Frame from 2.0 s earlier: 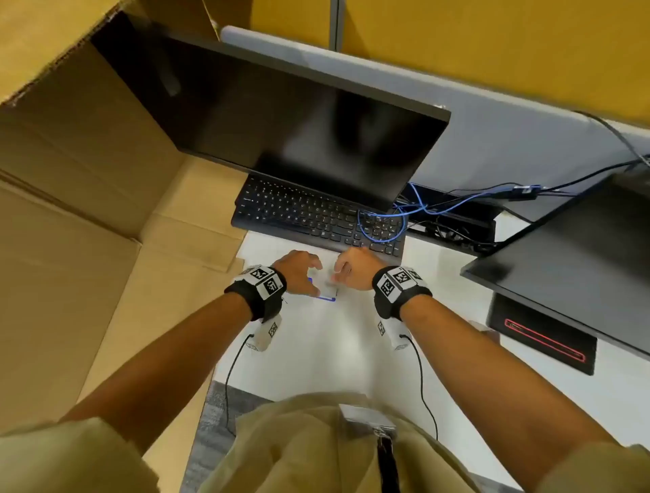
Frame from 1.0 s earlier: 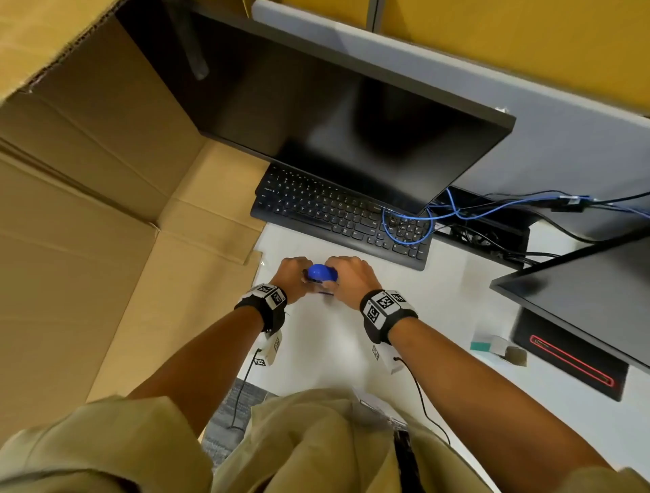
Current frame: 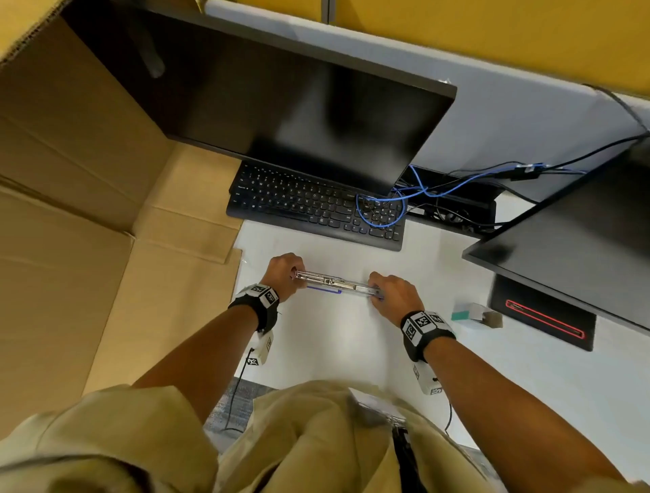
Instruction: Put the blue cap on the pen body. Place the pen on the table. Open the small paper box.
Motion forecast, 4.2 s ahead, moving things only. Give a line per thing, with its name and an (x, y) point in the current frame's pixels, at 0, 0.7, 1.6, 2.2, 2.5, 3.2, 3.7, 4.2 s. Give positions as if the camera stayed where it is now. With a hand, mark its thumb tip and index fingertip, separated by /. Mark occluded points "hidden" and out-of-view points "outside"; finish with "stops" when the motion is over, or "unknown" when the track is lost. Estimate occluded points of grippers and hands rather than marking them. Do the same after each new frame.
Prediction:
blue and clear stapler: (336, 285) (352, 286) (398, 319) (387, 317) stops
small white and teal paper box: (476, 315) (476, 315) (432, 299) (394, 296) (391, 297) (385, 293) (389, 292) (391, 297)
left hand: (306, 285)/(302, 278) (317, 288)/(318, 279) (365, 317)/(370, 309) (383, 306)/(388, 277) (384, 304)/(387, 293) (377, 302)/(375, 295) (390, 295)/(389, 284) (389, 285)/(388, 288)
right hand: (375, 295)/(373, 288) (410, 303)/(410, 283) (443, 307)/(432, 283) (398, 302)/(400, 279) (403, 300)/(396, 298) (401, 292)/(396, 293) (393, 298)/(394, 297) (405, 300)/(407, 298)

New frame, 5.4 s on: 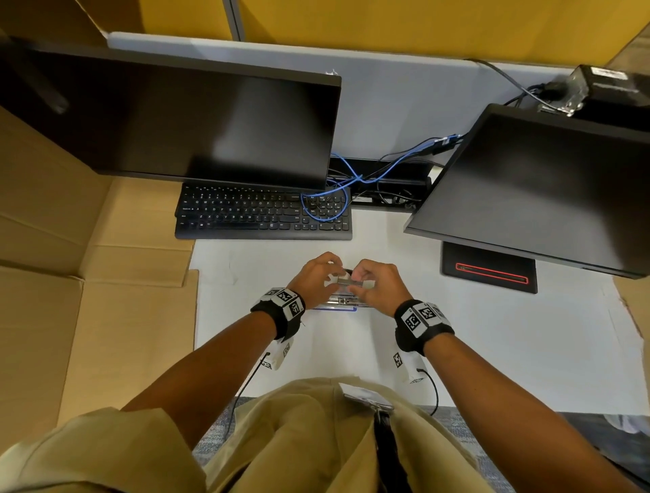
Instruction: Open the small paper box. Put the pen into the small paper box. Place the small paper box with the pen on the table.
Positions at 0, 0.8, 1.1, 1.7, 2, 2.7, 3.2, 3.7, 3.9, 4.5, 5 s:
blue and clear stapler: (344, 302) (344, 302) (382, 304) (332, 302) (347, 302) (345, 301) (337, 300) (324, 298) (325, 299) (312, 285) (278, 265)
small white and teal paper box: (350, 280) (346, 274) (346, 274) (346, 274) (346, 274) (346, 274) (346, 274) (346, 274) (346, 274) (353, 272) (381, 271)
left hand: (339, 287)/(345, 275) (317, 302)/(319, 295) (319, 298)/(320, 293) (319, 301)/(322, 295) (319, 300)/(328, 297) (315, 300)/(321, 302) (315, 301)/(318, 301) (314, 304)/(315, 290) (322, 306)/(319, 289) (303, 291)/(298, 282) (272, 275)/(266, 265)
right hand: (351, 290)/(354, 284) (334, 309)/(332, 306) (336, 300)/(333, 303) (339, 315)/(339, 305) (372, 308)/(363, 301) (374, 310)/(375, 302) (350, 307)/(349, 287) (350, 307)/(344, 296) (349, 306)/(344, 297) (373, 279)/(356, 261) (387, 279)/(386, 266)

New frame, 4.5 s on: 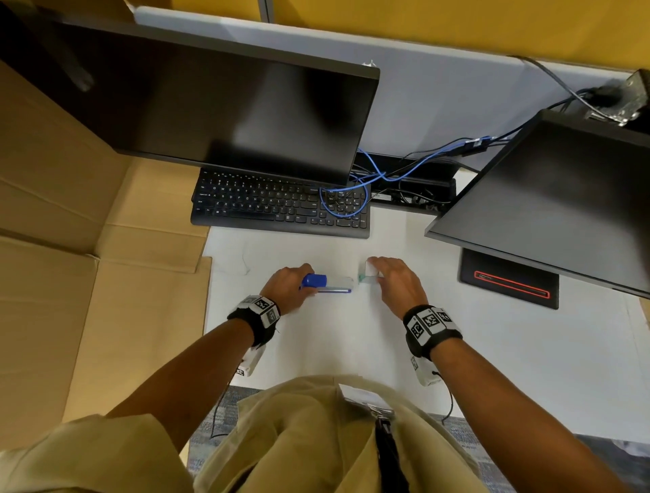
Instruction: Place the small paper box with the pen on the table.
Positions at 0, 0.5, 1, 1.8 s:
blue and clear stapler: (326, 283) (293, 260) (321, 261) (336, 265)
small white and teal paper box: (369, 272) (397, 274) (357, 273) (357, 267)
left hand: (315, 288)/(311, 279) (285, 269)/(280, 258) (325, 277)/(307, 267) (346, 277)/(325, 279)
right hand: (389, 282)/(372, 262) (403, 282)/(403, 269) (370, 265)/(360, 261) (369, 258)/(359, 255)

